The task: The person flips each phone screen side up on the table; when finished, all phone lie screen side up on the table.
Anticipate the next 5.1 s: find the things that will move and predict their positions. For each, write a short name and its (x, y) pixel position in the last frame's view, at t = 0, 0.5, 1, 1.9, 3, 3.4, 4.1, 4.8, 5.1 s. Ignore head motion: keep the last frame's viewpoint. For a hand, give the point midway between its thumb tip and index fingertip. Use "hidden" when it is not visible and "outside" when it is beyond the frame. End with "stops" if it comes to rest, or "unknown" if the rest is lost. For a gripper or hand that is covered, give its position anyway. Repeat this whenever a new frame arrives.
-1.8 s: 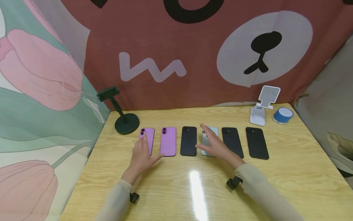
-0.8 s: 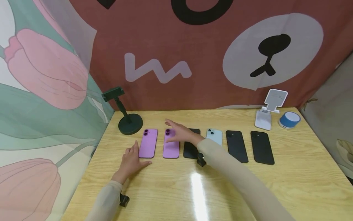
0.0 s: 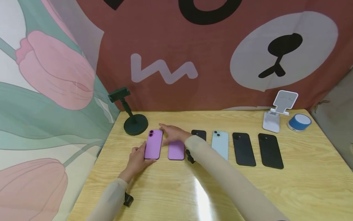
purple phone: (154, 144) (154, 144) (153, 144) (153, 140) (154, 137) (153, 137) (152, 135) (158, 133) (157, 131)
left hand: (151, 151) (152, 150) (153, 150) (152, 146) (153, 144) (155, 144) (155, 142) (160, 141) (158, 139)
right hand: (161, 134) (160, 135) (159, 135) (160, 132) (162, 123) (162, 120) (162, 118) (163, 118) (165, 117)

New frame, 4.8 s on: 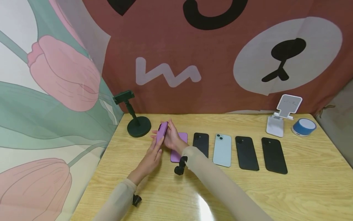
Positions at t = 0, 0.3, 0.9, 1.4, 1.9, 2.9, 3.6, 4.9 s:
purple phone: (161, 135) (160, 133) (155, 134) (152, 137) (155, 140) (155, 144) stops
left hand: (163, 143) (161, 141) (149, 138) (145, 140) (148, 144) stops

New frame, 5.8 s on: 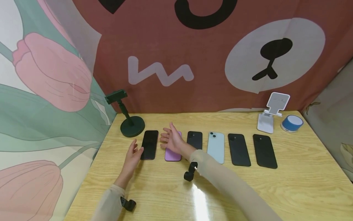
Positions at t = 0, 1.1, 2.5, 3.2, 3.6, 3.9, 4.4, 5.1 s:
purple phone: (173, 152) (173, 152) (174, 146) (174, 146) (174, 147) (174, 146) (173, 145) (172, 143)
left hand: (140, 144) (170, 149) (173, 152) (173, 153) (174, 153) (173, 153) (172, 149) (171, 148)
right hand: (168, 126) (185, 117) (182, 123) stops

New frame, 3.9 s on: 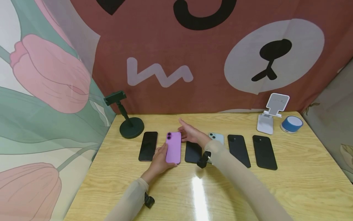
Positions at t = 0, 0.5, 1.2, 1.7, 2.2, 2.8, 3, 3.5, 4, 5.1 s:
purple phone: (174, 147) (173, 146) (172, 144) (172, 143) (171, 142) (171, 142) (173, 143) (177, 143) (174, 137) (173, 143)
left hand: (173, 154) (172, 151) (171, 149) (169, 149) (171, 149) (171, 148) (173, 149) (175, 149) (171, 145) (165, 146)
right hand: (180, 125) (179, 125) (179, 124) (183, 123) (184, 123) (183, 123) (182, 124) (181, 122) (184, 122) (188, 123)

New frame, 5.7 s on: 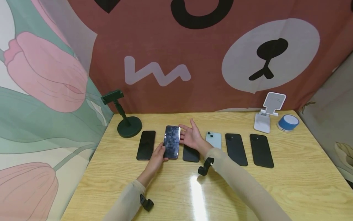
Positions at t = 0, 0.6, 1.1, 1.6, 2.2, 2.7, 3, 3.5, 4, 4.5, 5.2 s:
left hand: (164, 145) (164, 145) (164, 145) (164, 145) (164, 145) (164, 146) (165, 147) (165, 148) (165, 147) (172, 145) (189, 152)
right hand: (186, 122) (185, 122) (185, 122) (185, 123) (184, 124) (184, 124) (184, 125) (185, 127) (186, 126) (194, 118) (201, 115)

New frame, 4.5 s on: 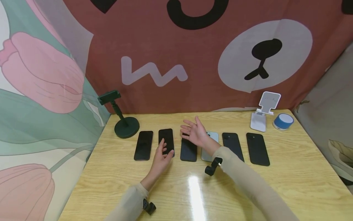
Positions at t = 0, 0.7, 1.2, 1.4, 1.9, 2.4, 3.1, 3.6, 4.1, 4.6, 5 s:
left hand: (169, 145) (187, 151) (189, 152) (189, 151) (190, 152) (190, 151) (191, 151) (191, 151) (191, 152) (191, 152) (190, 149)
right hand: (191, 118) (198, 115) (201, 115) (201, 116) (198, 120) (196, 123) (197, 122) (195, 123) (196, 123) (194, 120) (194, 121)

